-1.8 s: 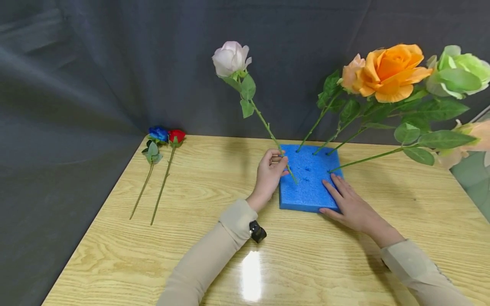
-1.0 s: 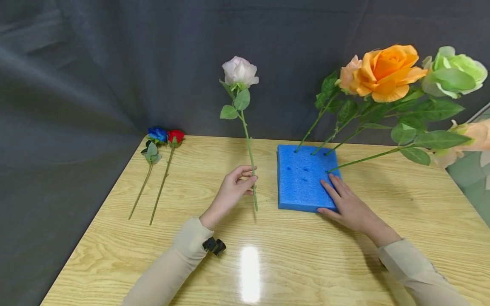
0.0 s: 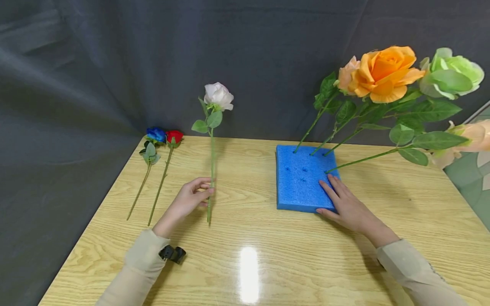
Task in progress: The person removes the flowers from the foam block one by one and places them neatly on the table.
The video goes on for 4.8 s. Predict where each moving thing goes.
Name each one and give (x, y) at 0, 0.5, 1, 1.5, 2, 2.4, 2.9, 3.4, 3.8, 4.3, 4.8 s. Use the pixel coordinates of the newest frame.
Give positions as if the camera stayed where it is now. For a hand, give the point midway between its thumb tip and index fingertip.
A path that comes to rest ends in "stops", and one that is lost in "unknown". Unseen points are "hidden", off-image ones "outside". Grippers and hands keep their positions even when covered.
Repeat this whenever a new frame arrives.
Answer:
white rose: (212, 140) (201, 148) (193, 157) (187, 163) (182, 166) stops
left hand: (218, 184) (205, 189) (196, 195) (186, 198) (181, 199) (180, 199) (178, 199) (184, 189) (197, 185) (213, 184) (230, 178)

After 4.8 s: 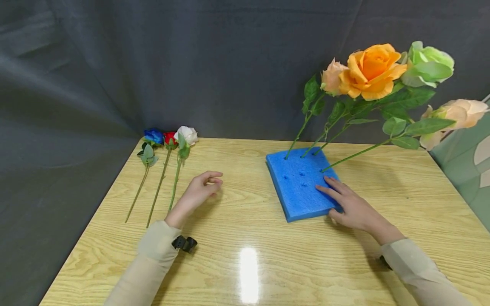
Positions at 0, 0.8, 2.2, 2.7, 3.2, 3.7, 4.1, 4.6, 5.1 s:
small peach rose: (309, 118) (309, 118) (309, 118) (296, 128) (291, 131) (271, 131) (265, 132) (254, 131) (253, 134)
blue foam block: (304, 182) (304, 185) (311, 191) (312, 191) (313, 191) (313, 191) (313, 191) (313, 192) hidden
left hand: (227, 179) (244, 166) (284, 165) (291, 166) (292, 167) (289, 167) (288, 167) stops
right hand: (329, 198) (333, 199) (343, 186) (339, 186) (338, 186) unknown

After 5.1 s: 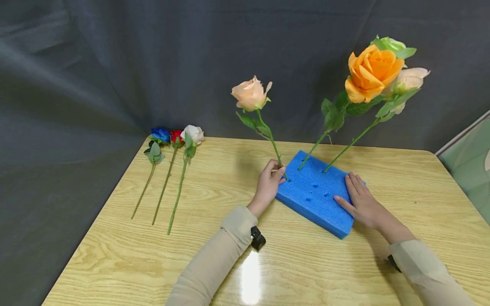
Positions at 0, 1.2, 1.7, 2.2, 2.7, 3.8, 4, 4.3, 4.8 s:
small peach rose: (267, 128) (251, 131) (242, 139) (237, 146) (229, 151) (204, 162) (202, 163) (202, 165) (203, 168)
left hand: (291, 167) (276, 169) (261, 170) (250, 175) (236, 180) (206, 187) (204, 189) stops

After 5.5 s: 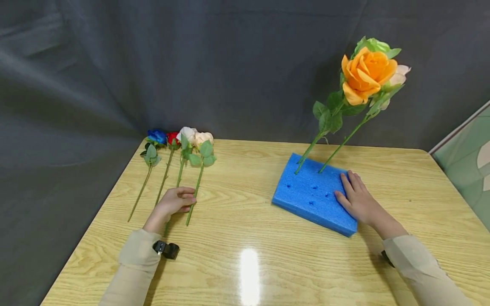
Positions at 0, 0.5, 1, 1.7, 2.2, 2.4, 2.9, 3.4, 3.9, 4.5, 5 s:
orange rose: (334, 117) (334, 117) (334, 117) (334, 117) (334, 117) (334, 117) (334, 117) (332, 118) (339, 125) (329, 132) (291, 122)
left hand: (201, 195) (200, 195) (211, 184) (259, 173) (285, 168) (291, 169) (304, 168) (306, 170) (307, 171) (306, 171) (301, 169)

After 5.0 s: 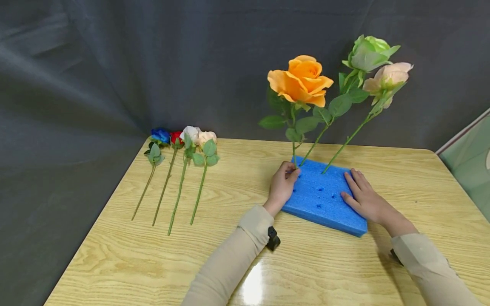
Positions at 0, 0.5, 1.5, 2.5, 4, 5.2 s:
orange rose: (294, 122) (276, 124) (246, 131) (252, 122) (240, 139) (221, 159)
left hand: (305, 169) (302, 169) (291, 164) (282, 171) (256, 173) (226, 190)

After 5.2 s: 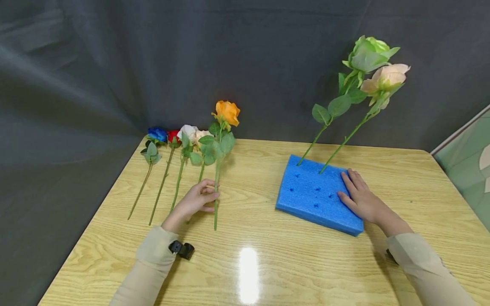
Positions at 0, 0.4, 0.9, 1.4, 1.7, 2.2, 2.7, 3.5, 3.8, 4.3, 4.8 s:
orange rose: (219, 158) (217, 164) (216, 166) (214, 171) stops
left hand: (224, 190) (223, 193) (219, 194) (216, 196) (217, 197) (214, 193) (222, 180) (261, 176) (272, 175) (283, 176) (291, 173)

